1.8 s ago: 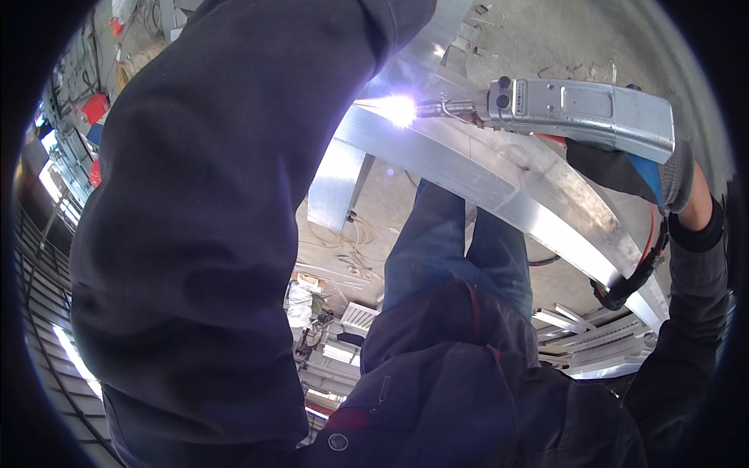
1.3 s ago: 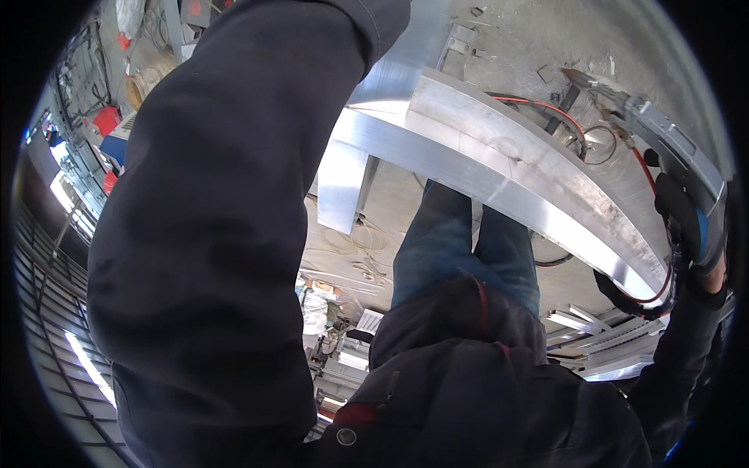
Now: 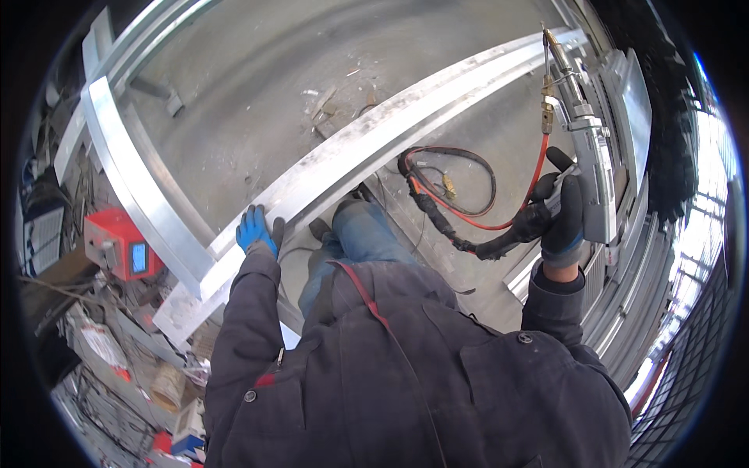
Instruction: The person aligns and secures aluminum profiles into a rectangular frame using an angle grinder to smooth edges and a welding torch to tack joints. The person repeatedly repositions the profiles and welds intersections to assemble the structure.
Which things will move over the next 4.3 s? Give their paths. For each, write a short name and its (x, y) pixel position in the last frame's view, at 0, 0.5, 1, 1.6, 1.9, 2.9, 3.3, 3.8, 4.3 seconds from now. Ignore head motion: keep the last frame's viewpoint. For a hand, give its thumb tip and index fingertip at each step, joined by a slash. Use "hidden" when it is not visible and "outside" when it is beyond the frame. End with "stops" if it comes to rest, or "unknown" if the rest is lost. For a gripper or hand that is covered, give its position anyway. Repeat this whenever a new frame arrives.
silver welding torch with hose: (593, 164) (636, 240) (655, 216) (690, 218) (695, 187) (631, 24) (583, 1) hidden hidden
left hand: (280, 222)/(260, 206) (311, 223)/(294, 197) (515, 194)/(512, 168) (612, 124)/(611, 120) (618, 116)/(617, 111) (576, 34)/(568, 26) (568, 27)/(559, 24) (563, 26)/(561, 27) (566, 21)/(562, 20)
right hand: (568, 177)/(552, 155) (633, 239)/(616, 219) (654, 218)/(648, 203) (697, 214)/(693, 206) (700, 183)/(696, 178) (628, 26)/(625, 24) outside/(578, 3) (563, 9)/(559, 12) (559, 12)/(556, 14)

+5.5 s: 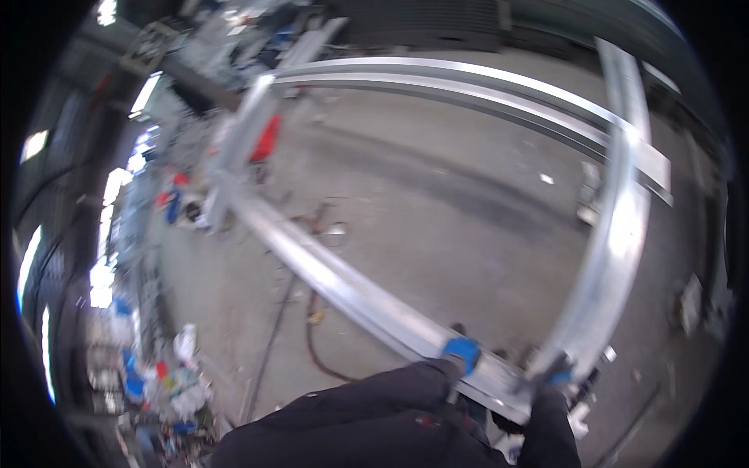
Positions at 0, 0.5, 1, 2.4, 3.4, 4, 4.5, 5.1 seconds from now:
short mitered aluminum profile: (599, 260) (599, 260) (599, 260) (593, 250) (563, 314) (563, 317) (577, 284) (596, 253)
left hand: (476, 354)/(473, 351) (480, 351)/(477, 344) (478, 350)/(476, 342) (523, 388)/(516, 385) (523, 384)/(521, 382) (525, 386)/(522, 385) (522, 383)/(524, 380) (528, 377)/(530, 380)
right hand: (563, 357)/(572, 355) (562, 352)/(572, 352) (563, 351)/(571, 351) (557, 353)/(562, 358) (555, 353)/(561, 359) (556, 352)/(555, 364) (555, 353)/(561, 358) (558, 353)/(564, 358)

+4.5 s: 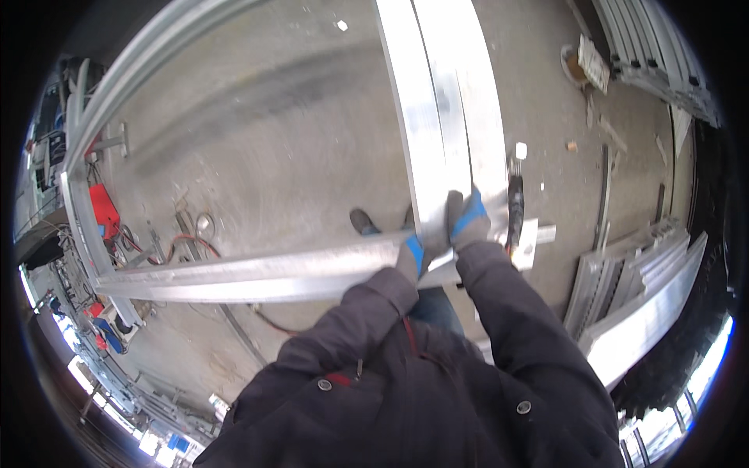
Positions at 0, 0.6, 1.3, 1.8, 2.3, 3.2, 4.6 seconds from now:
short mitered aluminum profile: (414, 105) (413, 58) (402, 66) (409, 63) (409, 63) (411, 157) (428, 163)
left hand: (442, 246)/(443, 240) (442, 237)/(448, 235) (437, 253)/(429, 254) (439, 248)/(430, 246) (440, 248)/(430, 248) (425, 239)/(430, 231) (445, 245)/(447, 234)

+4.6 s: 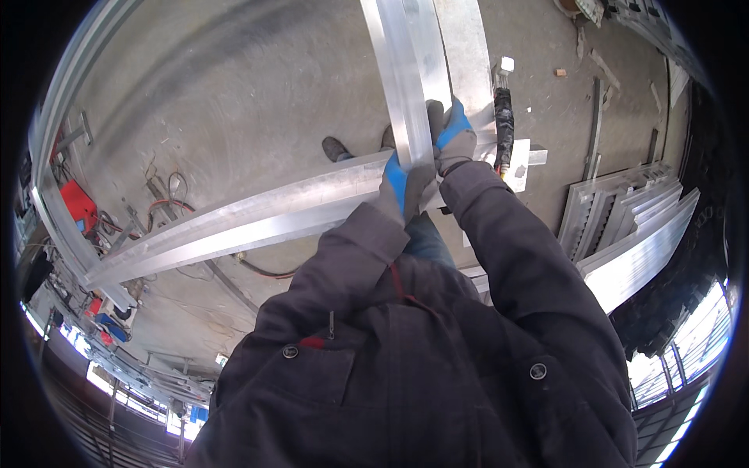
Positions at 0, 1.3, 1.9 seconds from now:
short mitered aluminum profile: (396, 70) (375, 20) outside
left hand: (423, 165)/(425, 153) (415, 150)/(417, 136) (418, 107)/(421, 116)
right hand: (428, 105)/(442, 112) (429, 108)/(446, 102) (418, 154)/(446, 110)

